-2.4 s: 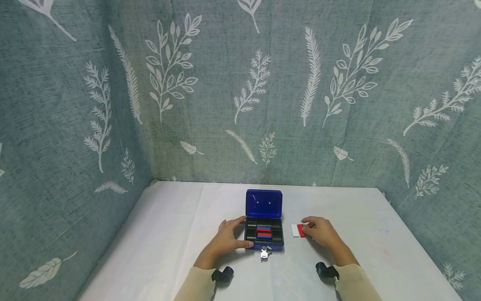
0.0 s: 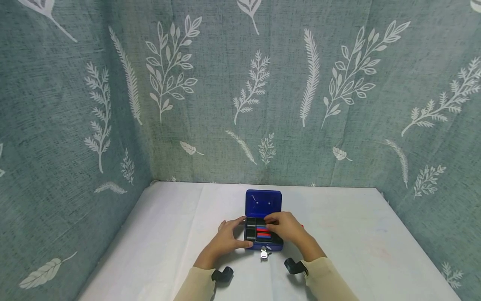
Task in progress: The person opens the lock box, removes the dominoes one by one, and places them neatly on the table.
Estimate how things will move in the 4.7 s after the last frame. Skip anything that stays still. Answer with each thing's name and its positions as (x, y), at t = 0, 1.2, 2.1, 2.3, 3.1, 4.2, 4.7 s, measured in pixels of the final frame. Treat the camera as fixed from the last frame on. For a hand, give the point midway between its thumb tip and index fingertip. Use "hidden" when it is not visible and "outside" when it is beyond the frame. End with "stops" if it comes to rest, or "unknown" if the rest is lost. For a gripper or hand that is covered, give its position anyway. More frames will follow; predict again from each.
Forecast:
blue domino: (262, 227) (263, 228) (265, 222) (268, 222) (274, 221) (293, 222) (301, 224)
right hand: (259, 223) (257, 226) (261, 221) (262, 219) (269, 217) (288, 218) (296, 221)

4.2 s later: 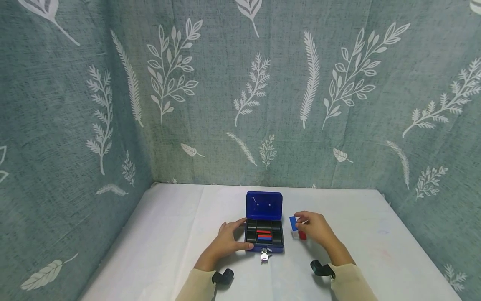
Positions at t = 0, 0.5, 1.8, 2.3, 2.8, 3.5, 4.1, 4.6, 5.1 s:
blue domino: (294, 223) (302, 226) (310, 231) (310, 233) (310, 233) (310, 233) (310, 233) hidden hidden
right hand: (288, 219) (297, 223) (304, 228) (305, 228) (303, 230) (301, 229) (302, 227) (285, 221) (272, 221)

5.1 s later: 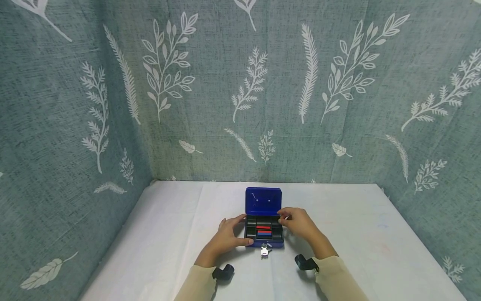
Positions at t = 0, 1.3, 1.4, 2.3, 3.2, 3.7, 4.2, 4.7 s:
red domino: (263, 227) (263, 229) (263, 229) (267, 222) (282, 220) (290, 220) (296, 222) (303, 224)
right hand: (271, 217) (256, 227) (256, 226) (261, 219) (275, 217) (284, 217) (290, 218) (297, 221)

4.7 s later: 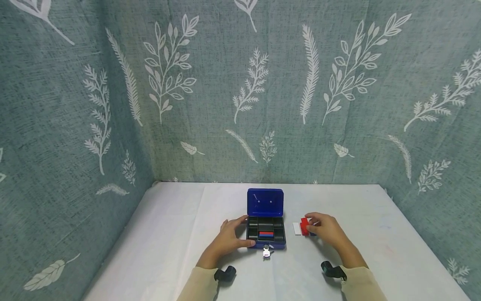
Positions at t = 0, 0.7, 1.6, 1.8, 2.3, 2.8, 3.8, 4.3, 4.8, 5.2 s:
red domino: (305, 225) (314, 227) (320, 229) stops
right hand: (299, 222) (308, 224) (314, 225) (315, 226) (313, 225) (313, 225) (313, 222) (299, 218) (281, 217) (268, 220)

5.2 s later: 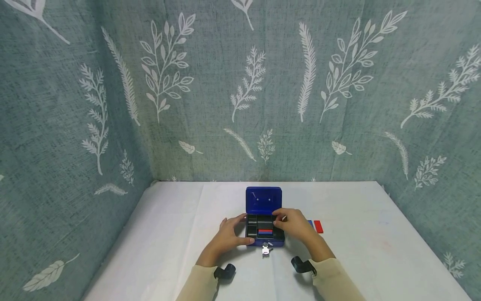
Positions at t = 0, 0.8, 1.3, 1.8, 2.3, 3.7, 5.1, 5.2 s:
blue domino: (265, 233) hidden hidden hidden hidden (266, 221) (271, 218) (272, 218)
right hand: (266, 218) (255, 225) (252, 228) (251, 228) (255, 228) (259, 214) (266, 213) (267, 212)

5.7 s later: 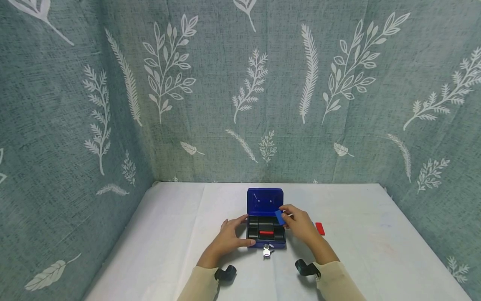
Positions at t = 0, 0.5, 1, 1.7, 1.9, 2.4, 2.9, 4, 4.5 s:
blue domino: (280, 217) (289, 216) (298, 217) (309, 218) (313, 218) (321, 220) (326, 221) (329, 228) (328, 228)
right hand: (274, 211) (283, 210) (293, 211) (303, 212) (307, 214) (314, 214) (320, 217) (324, 222) (322, 225)

